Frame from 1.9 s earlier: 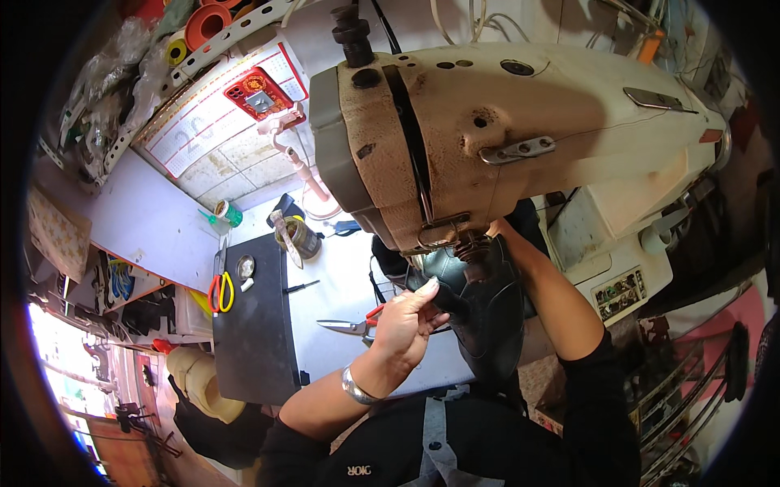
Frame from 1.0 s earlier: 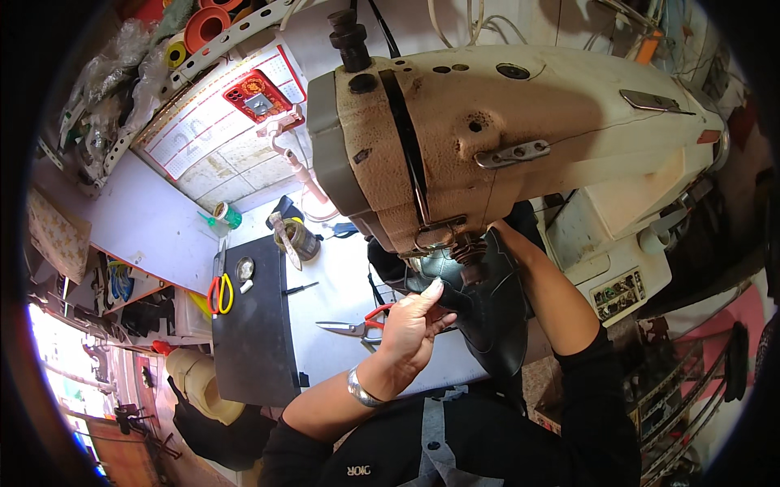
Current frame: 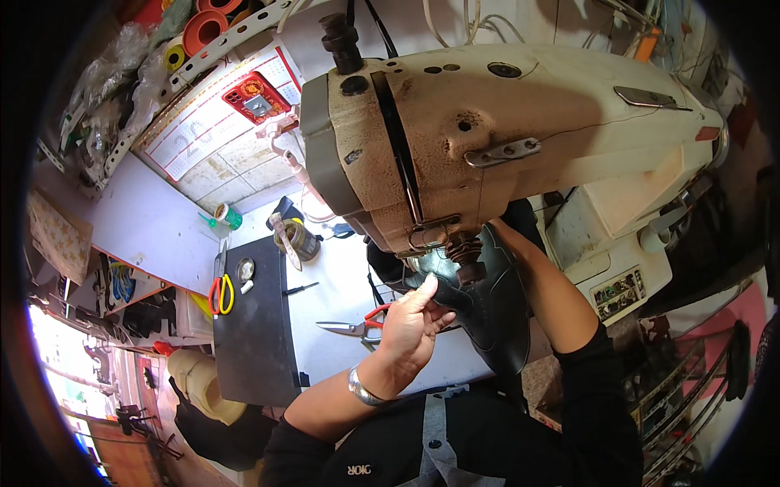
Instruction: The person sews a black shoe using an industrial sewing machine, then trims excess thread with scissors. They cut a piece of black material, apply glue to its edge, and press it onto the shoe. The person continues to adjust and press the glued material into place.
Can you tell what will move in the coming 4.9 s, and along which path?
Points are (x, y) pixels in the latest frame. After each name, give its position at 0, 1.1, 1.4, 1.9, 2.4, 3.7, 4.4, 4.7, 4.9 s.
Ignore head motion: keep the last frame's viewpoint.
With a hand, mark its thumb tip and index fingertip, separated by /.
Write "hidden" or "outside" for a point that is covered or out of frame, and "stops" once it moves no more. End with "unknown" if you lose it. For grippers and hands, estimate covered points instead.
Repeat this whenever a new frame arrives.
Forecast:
black leather shoe upper: (478, 300) (470, 302) (470, 302) (476, 304) (473, 308) (469, 309) (469, 311) (467, 310) (452, 298)
small red-handled thread snips: hidden hidden hidden (571, 299) (451, 264) (452, 266) (450, 268) (453, 277) (455, 313)
left hand: (429, 281)/(442, 282) (343, 257)/(344, 254) (385, 293)/(375, 272) (416, 275)/(403, 257) (416, 273)/(406, 258) (412, 287)/(402, 273) (414, 299)/(423, 275) (419, 306)/(431, 285) (426, 328)/(430, 323)
right hand: (448, 238)/(464, 243) (459, 344)/(450, 316) (478, 349)/(475, 322) (570, 305)/(569, 286) (458, 272)/(455, 253) (463, 274)/(467, 261) (459, 273)/(467, 264) (464, 282)/(469, 268) (464, 318)/(467, 301)

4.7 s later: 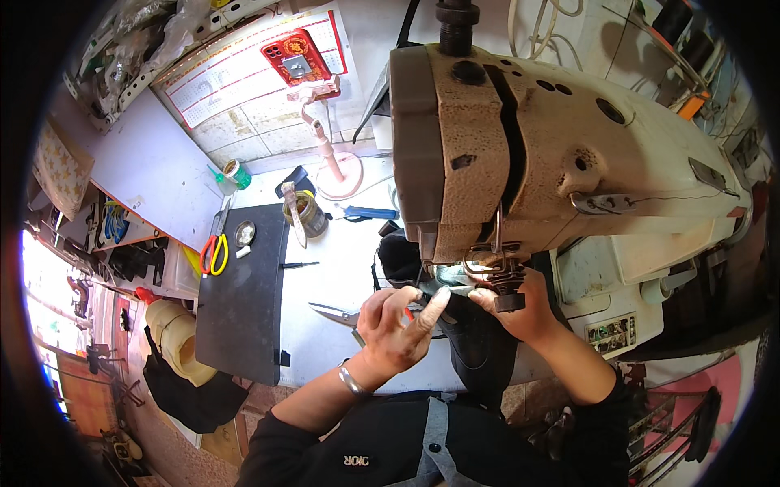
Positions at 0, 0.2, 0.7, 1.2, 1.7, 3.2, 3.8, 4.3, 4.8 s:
black leather shoe upper: (473, 326) (463, 311) (473, 328) (471, 326) (471, 327) (455, 326) (455, 324) (459, 324) (468, 323)
small red-handled thread snips: (467, 290) (463, 327) (465, 281) (462, 281) hidden hidden hidden hidden hidden
left hand: (425, 312)/(444, 295) (429, 336)/(437, 333) (413, 311)/(433, 291) (415, 311)/(437, 289) (416, 310)/(433, 291) (398, 304)/(391, 289) (395, 299)/(388, 285) (391, 297)/(386, 281) (423, 278)/(419, 286)
right hand: (476, 297)/(484, 285) (470, 334)/(477, 317) (475, 284)/(481, 281) (472, 287)/(476, 280) (471, 284)/(474, 275) (444, 276)/(452, 270) (442, 273)/(450, 268) (464, 280)/(465, 256) (489, 306)/(513, 253)

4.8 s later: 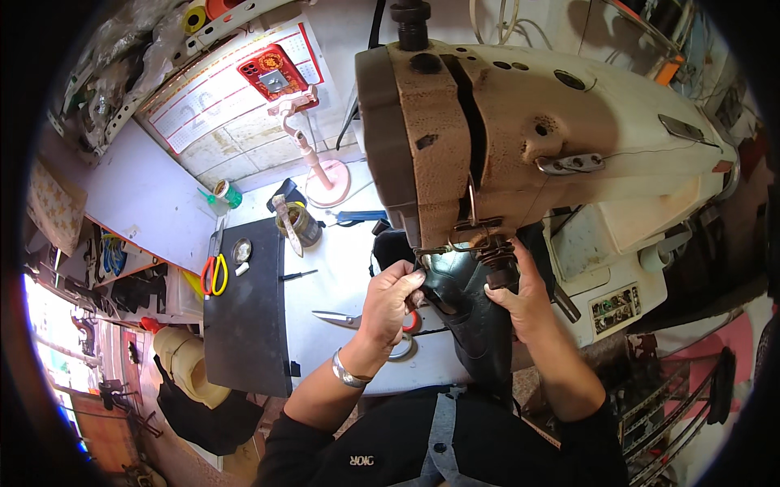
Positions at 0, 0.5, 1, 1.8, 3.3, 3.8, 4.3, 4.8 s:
black leather shoe upper: (469, 310) (468, 310) (468, 310) (469, 313) (469, 310) (446, 311) (443, 321) (426, 323)
left hand: (420, 271)/(417, 280) (415, 267)/(416, 275) (416, 265)/(417, 271) (433, 283)/(437, 301) (440, 282)/(435, 306) (421, 281)/(419, 301) (423, 279)/(420, 302) (418, 276)/(418, 295)
right hand: (488, 291)/(506, 236) (484, 293)/(483, 264) (489, 288)/(487, 272) (486, 290)/(486, 271) (737, 137)/(738, 132) (728, 216)/(735, 211) (480, 302)/(459, 290) (457, 314)/(442, 294)

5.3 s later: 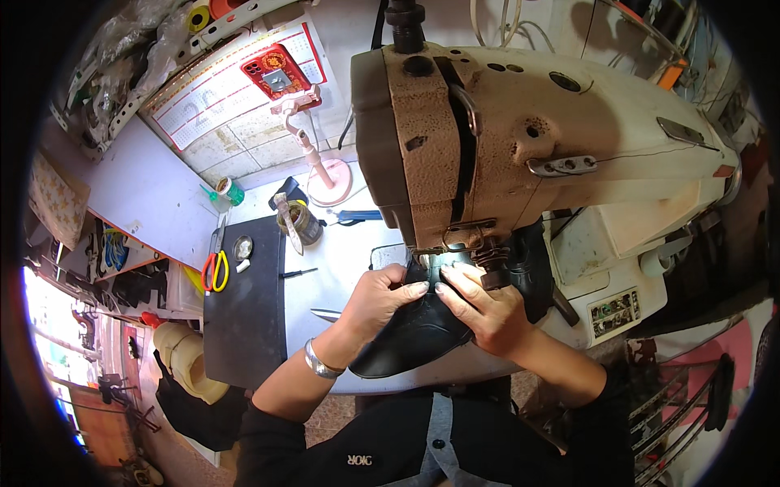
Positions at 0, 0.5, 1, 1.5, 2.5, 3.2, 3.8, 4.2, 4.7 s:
black leather shoe upper: (418, 321) (417, 321) (420, 318) (432, 316) (442, 309) (440, 311) (433, 329) (423, 338) (407, 319)
small red-handled thread snips: (504, 347) (504, 347) (504, 347) (504, 347) (504, 347) (504, 347) (504, 347) (488, 336) (507, 335)
left hand: (424, 283)/(423, 289) (422, 280)/(427, 279) (420, 275)/(425, 278) (422, 276)/(429, 283) (425, 273)/(432, 278) (425, 281)/(434, 289) (439, 319)/(438, 329) (421, 336)/(415, 325) (431, 338)/(415, 294)
right hand: (457, 311)/(443, 291) (456, 309)/(442, 289) (458, 299)/(450, 286) (469, 289)/(463, 278) (711, 219)/(732, 202) (726, 127)/(723, 120) (746, 147)/(752, 144) (498, 349)/(495, 332) (505, 338)/(502, 331)

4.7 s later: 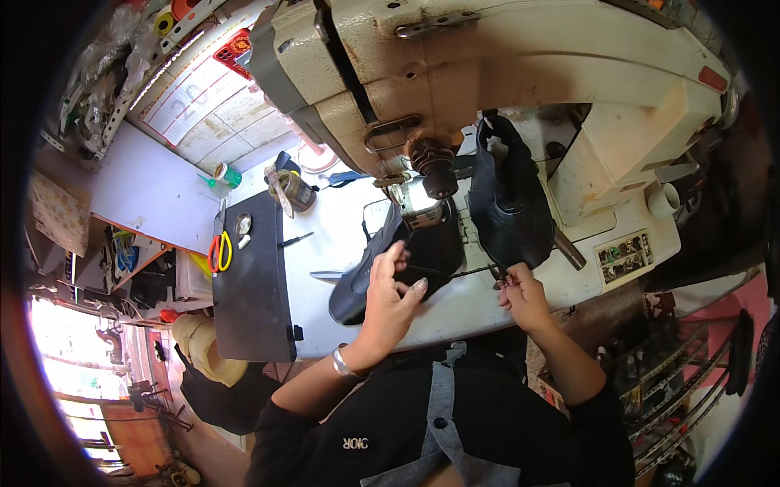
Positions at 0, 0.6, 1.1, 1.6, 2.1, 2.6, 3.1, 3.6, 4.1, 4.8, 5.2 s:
black leather shoe upper: (396, 268) (395, 260) (392, 270) (393, 276) (397, 267) (355, 253) (360, 253) (360, 259) (362, 266) (359, 260) (358, 259)
small red-handled thread snips: (501, 278) (479, 271) (438, 269) (435, 267) (444, 274) (441, 258) (437, 276) (427, 260) (430, 268) (431, 258) (445, 258)
left hand: (422, 287)/(402, 241) (433, 271)/(410, 237) (396, 266)/(413, 256) (386, 254)/(411, 254) (390, 255)/(387, 241) (388, 276)/(392, 267) (388, 279)/(392, 273) (395, 279)/(396, 275) (410, 287)/(408, 287) (411, 281)/(414, 278) (408, 281)/(412, 279)
right hand: (507, 285)/(503, 278) (470, 277)/(481, 266) (438, 279)/(446, 259) (438, 277)/(445, 261) (444, 282)/(453, 265) (441, 270)/(448, 248) (440, 286)/(443, 265) (432, 275)/(439, 259) (441, 287)/(440, 263) (437, 270)/(443, 255) (444, 276)/(458, 259)

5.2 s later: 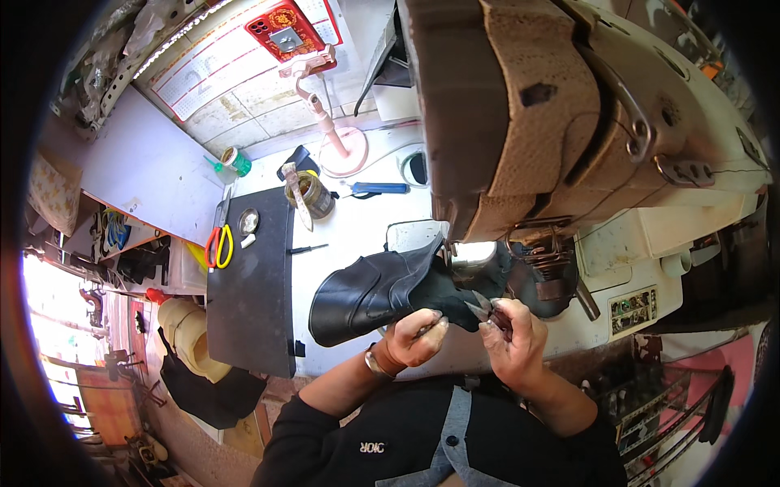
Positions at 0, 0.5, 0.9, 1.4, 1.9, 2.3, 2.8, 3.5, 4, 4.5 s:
black leather shoe upper: (385, 292) (385, 291) (386, 288) (431, 305) (462, 306) (473, 304) (466, 310) (468, 309) (470, 300) (469, 301)
small red-handled thread snips: (487, 312) (481, 314) (484, 315) (485, 335) (492, 336) (499, 337) (511, 339) stops
left hand: (435, 321)/(443, 322) (441, 321)/(445, 327) (437, 319)/(444, 322) (433, 297)/(432, 287) (446, 243)/(430, 240) (449, 252)/(437, 241) (446, 257)/(436, 245) (450, 265)/(439, 243) (453, 265)/(443, 243) (440, 251)/(418, 224)
right hand: (480, 326)/(496, 310) (471, 330)/(488, 308) (474, 327)/(491, 308) (479, 340)/(485, 329) (473, 337)/(476, 325) (488, 333)/(492, 323) (480, 266)/(491, 224) (499, 291)/(510, 268) (462, 364)/(469, 359) unknown

